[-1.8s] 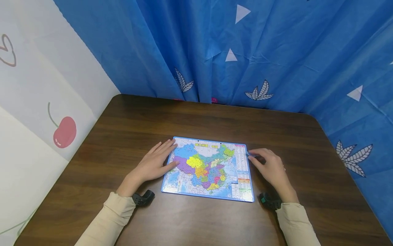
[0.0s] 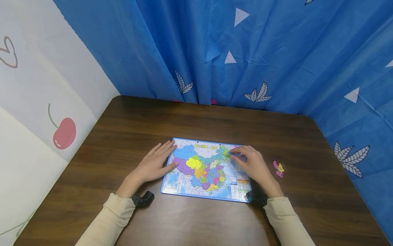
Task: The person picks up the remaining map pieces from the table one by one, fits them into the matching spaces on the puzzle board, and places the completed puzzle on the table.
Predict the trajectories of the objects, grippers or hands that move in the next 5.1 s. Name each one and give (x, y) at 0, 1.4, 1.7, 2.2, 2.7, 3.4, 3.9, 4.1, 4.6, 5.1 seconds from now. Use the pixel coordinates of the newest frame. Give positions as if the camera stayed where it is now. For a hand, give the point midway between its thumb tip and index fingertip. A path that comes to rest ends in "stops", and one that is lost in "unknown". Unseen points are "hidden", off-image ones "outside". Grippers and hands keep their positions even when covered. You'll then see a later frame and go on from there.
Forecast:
blue map puzzle piece: (230, 154) (224, 159) stops
right hand: (231, 157) (225, 161) (224, 161) (224, 162) (225, 163) (227, 164) (233, 163) (235, 163) (242, 160) (250, 158)

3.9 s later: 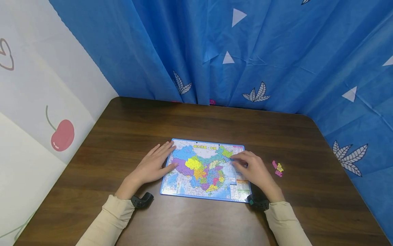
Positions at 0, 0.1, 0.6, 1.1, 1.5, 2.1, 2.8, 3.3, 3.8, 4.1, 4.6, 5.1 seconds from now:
right hand: (232, 163) (234, 163) (241, 160) (249, 158) (253, 158) (260, 158) (275, 156) (280, 158) (282, 165) (279, 168) stops

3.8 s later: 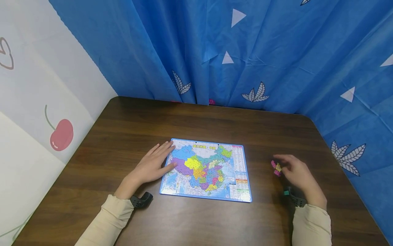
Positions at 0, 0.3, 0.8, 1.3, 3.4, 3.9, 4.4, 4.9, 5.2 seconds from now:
yellow map puzzle piece: (278, 167) (278, 167) (278, 166) (278, 166) (269, 164) (265, 164) (261, 163) stops
right hand: (281, 164) (278, 167) (277, 167) (277, 166) (270, 168) (266, 167) (262, 167) stops

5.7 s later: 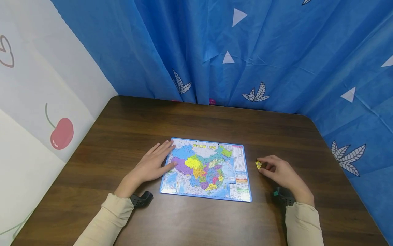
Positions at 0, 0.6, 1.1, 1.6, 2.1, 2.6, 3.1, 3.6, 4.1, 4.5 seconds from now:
yellow map puzzle piece: (258, 165) (257, 164) (256, 163) (255, 161) (251, 159) (247, 157) (242, 155) (235, 156) (229, 158) (224, 159)
right hand: (260, 167) (258, 168) (258, 166) (256, 164) (253, 162) (248, 160) (243, 158) (235, 160) (228, 161) (223, 162)

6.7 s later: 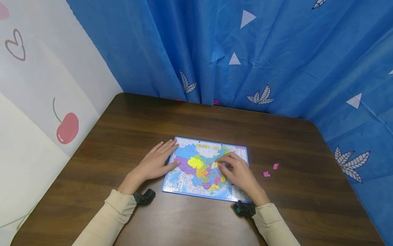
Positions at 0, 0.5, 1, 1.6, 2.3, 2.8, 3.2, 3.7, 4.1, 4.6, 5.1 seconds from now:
right hand: (217, 166) (218, 166) (219, 167) (225, 166) (238, 161) (246, 159) (252, 157) (260, 157) (265, 157) (269, 158) (272, 159)

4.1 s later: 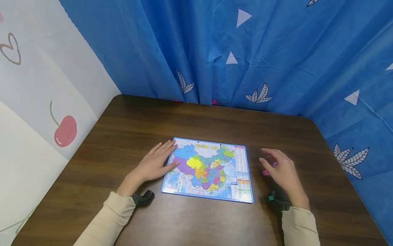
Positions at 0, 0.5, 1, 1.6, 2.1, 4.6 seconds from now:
right hand: (263, 156) (268, 157) (271, 158) (275, 161) (276, 164) (275, 167)

